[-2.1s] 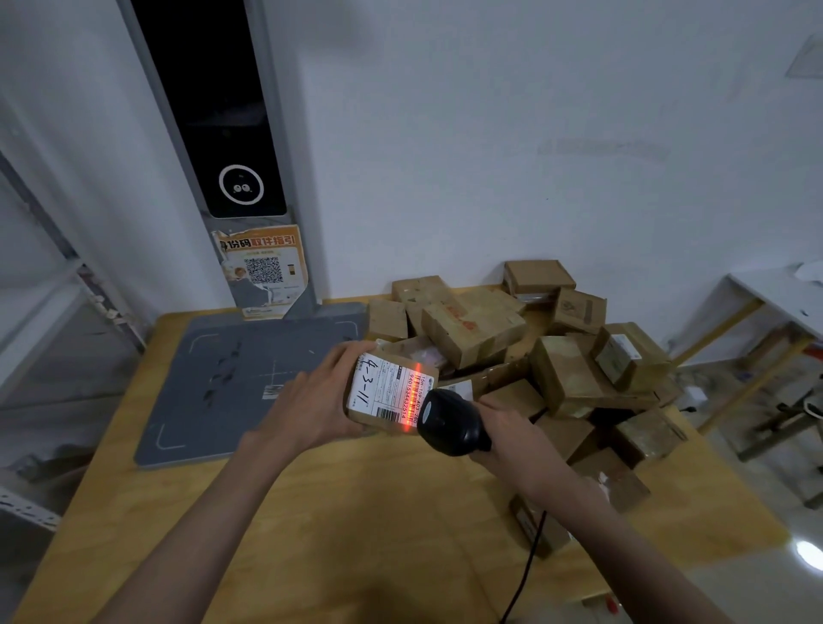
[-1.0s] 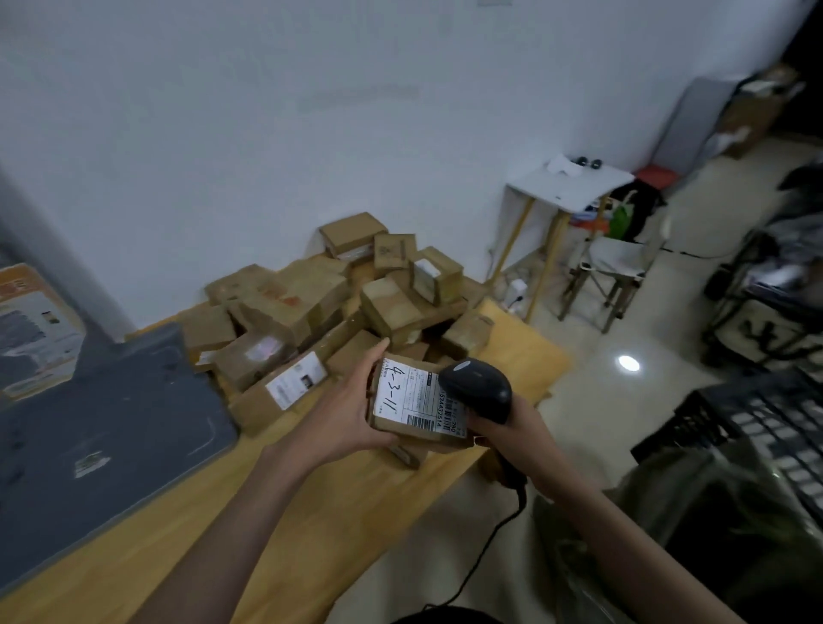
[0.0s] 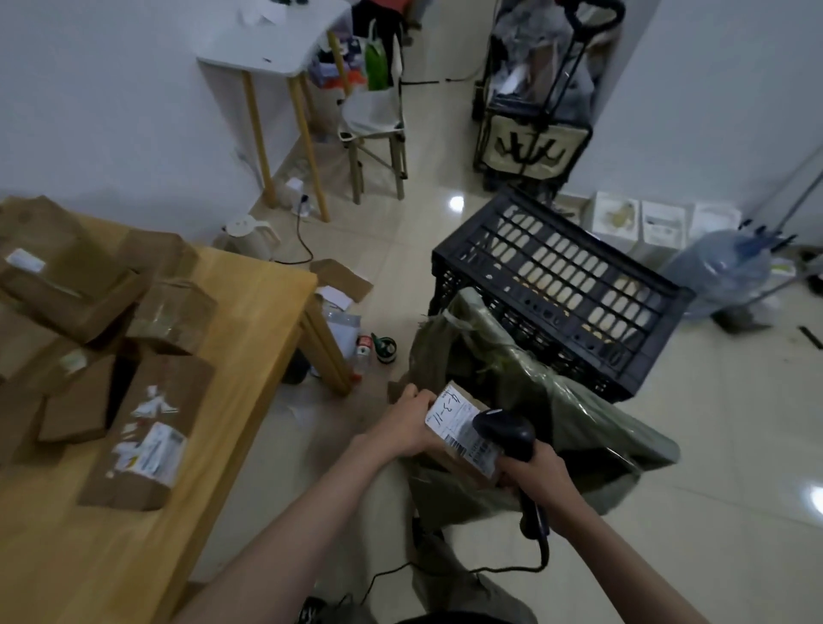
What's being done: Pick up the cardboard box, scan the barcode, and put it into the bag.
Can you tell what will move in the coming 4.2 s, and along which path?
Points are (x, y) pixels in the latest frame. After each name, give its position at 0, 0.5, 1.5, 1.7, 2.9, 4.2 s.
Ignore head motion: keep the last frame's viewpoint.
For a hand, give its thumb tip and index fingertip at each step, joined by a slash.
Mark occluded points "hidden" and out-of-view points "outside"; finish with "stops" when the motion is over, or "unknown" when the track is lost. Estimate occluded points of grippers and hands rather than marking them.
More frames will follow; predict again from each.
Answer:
black handheld barcode scanner: (507, 435) (502, 405) (349, 359) (256, 375) outside outside
small cardboard box with label marked 4-3-11: (463, 432) (475, 399) hidden hidden hidden hidden
taped cardboard box with yellowish label: (32, 356) (32, 356) (32, 356) (32, 356) (32, 356) outside
left hand: (456, 445)/(440, 402) (465, 410)/(450, 378) (281, 420)/(277, 379) (177, 461)/(172, 407) outside outside
right hand: (500, 464)/(498, 456) (488, 422)/(490, 418) (350, 384)/(354, 379) (258, 402)/(265, 401) outside outside

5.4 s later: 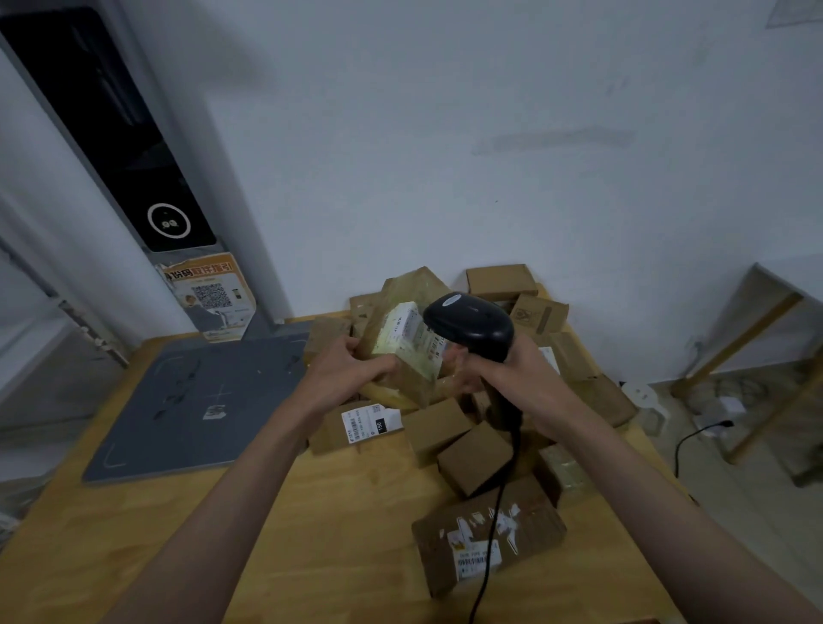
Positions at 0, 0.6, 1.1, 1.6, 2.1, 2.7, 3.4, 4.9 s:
black handheld barcode scanner: (472, 327) (460, 358) (446, 359) (440, 361) (408, 406) (454, 623) outside outside
taped cardboard box with yellowish label: (406, 335) (392, 326) (379, 331) (376, 338) (348, 364) (415, 506) outside hidden
left hand: (402, 365)/(382, 351) (379, 356)/(368, 344) (365, 358)/(348, 338) (360, 367)/(338, 345) (313, 399)/(304, 373) (345, 569)/(360, 498) outside outside
right hand: (456, 356)/(449, 340) (471, 389)/(466, 376) (453, 391)/(446, 363) (449, 393)/(440, 364) (422, 445)/(409, 410) outside outside outside

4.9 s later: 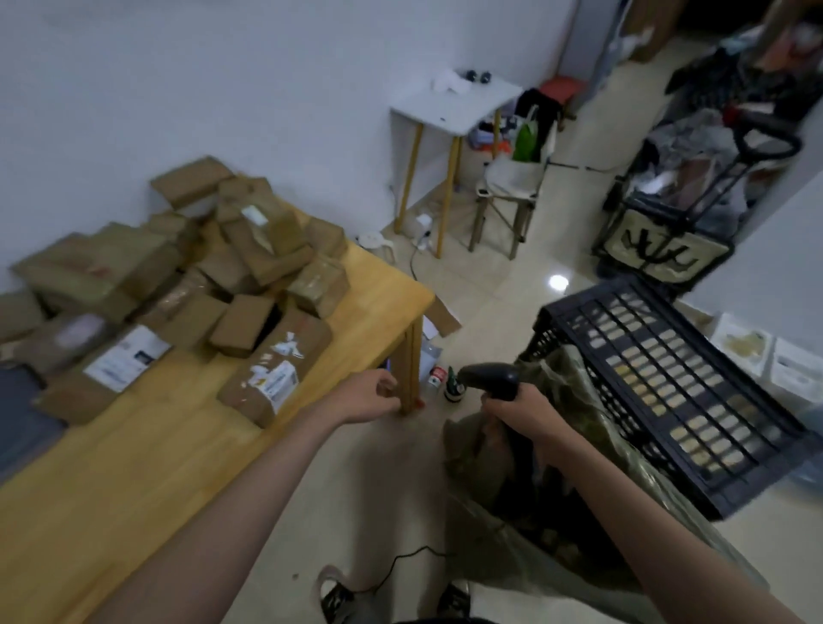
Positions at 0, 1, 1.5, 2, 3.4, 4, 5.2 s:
black handheld barcode scanner: (492, 381) (240, 217) (276, 157) (280, 175) (157, 243) (111, 186) (56, 192)
small taped cardboard box with pale end label: (270, 224) (270, 224) (270, 224) (273, 217) (91, 287) (39, 246) (35, 223)
left hand: (402, 399)/(397, 382) (171, 297)/(177, 288) (242, 210)/(237, 218) (270, 208)/(268, 213) (97, 302)/(39, 280) (59, 273)/outside (54, 263)/outside
right hand: (486, 410)/(484, 408) (245, 255)/(244, 243) (272, 180)/(276, 183) (274, 189)/(275, 190) (141, 275)/(142, 267) (110, 224)/(114, 227) (57, 222)/(72, 232)

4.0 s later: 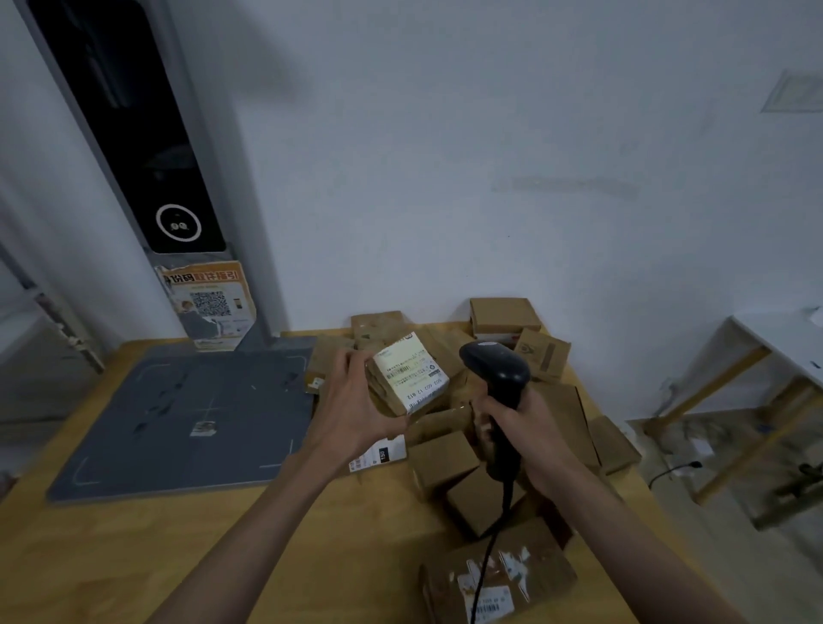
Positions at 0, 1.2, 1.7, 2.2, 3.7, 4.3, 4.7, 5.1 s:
black handheld barcode scanner: (498, 369) (465, 370) (512, 372) (587, 489) outside outside outside outside
small taped cardboard box with pale end label: (406, 374) (417, 356) (439, 368) (506, 472) outside outside hidden hidden
left hand: (411, 418)/(378, 351) (411, 401)/(398, 332) (435, 410)/(421, 333) (481, 518)/(494, 421) outside outside outside outside
right hand: (476, 401)/(475, 403) (450, 396)/(454, 408) (494, 404)/(495, 409) (555, 513)/(553, 502) outside outside outside outside

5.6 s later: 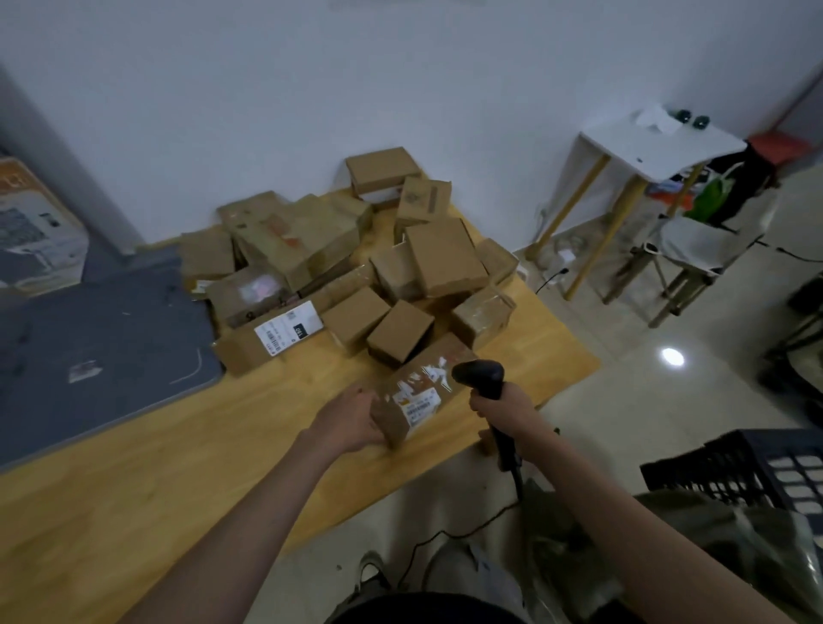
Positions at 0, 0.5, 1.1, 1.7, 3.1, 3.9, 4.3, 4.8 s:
black handheld barcode scanner: (481, 378) (464, 345) (475, 358) (427, 291) (317, 262) (296, 278) (298, 276) (394, 301)
long cardboard box with torn white labels: (423, 389) (422, 393) (423, 406) (339, 331) (264, 246) (260, 239) (259, 237) (361, 290)
left hand: (389, 438)/(383, 404) (402, 433)/(373, 388) (399, 441)/(374, 385) (294, 394)/(269, 332) (239, 327)/(190, 250) (232, 328)/(182, 246) (232, 326)/(177, 245) (334, 331)/(302, 289)
right hand: (472, 402)/(473, 400) (459, 365)/(462, 361) (472, 382)/(475, 380) (405, 320)/(407, 308) (304, 296)/(304, 290) (284, 312)/(274, 302) (287, 311)/(276, 303) (368, 325)/(372, 306)

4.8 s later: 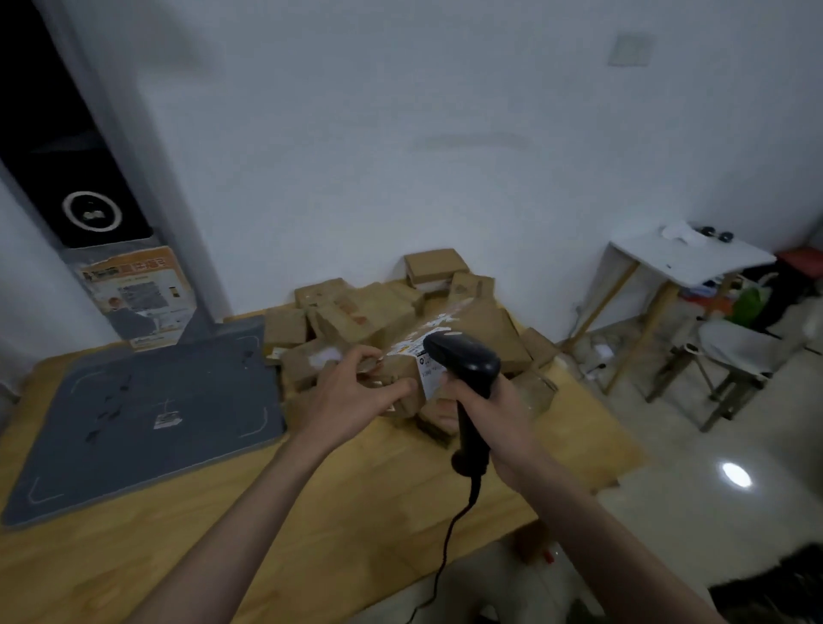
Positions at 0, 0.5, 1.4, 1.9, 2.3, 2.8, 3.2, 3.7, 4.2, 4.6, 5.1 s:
black handheld barcode scanner: (464, 360) (679, 489) outside outside outside outside (730, 557) (555, 422) (513, 347) (516, 304) (516, 315)
long cardboard box with torn white labels: (424, 358) (617, 479) outside outside outside hidden hidden hidden hidden hidden hidden
left hand: (417, 380)/(390, 349) (598, 537)/(583, 450) outside outside outside outside (626, 553)/(621, 517) (465, 447)/(463, 416) (441, 389)/(437, 380) (464, 347)/(453, 333) (482, 342)/(468, 340)
right hand: (443, 378)/(445, 365) (641, 496)/(650, 470) outside outside outside outside (710, 576)/(708, 577) (539, 448)/(538, 445) (503, 369)/(504, 367) (512, 324)/(514, 321) (512, 325)/(513, 320)

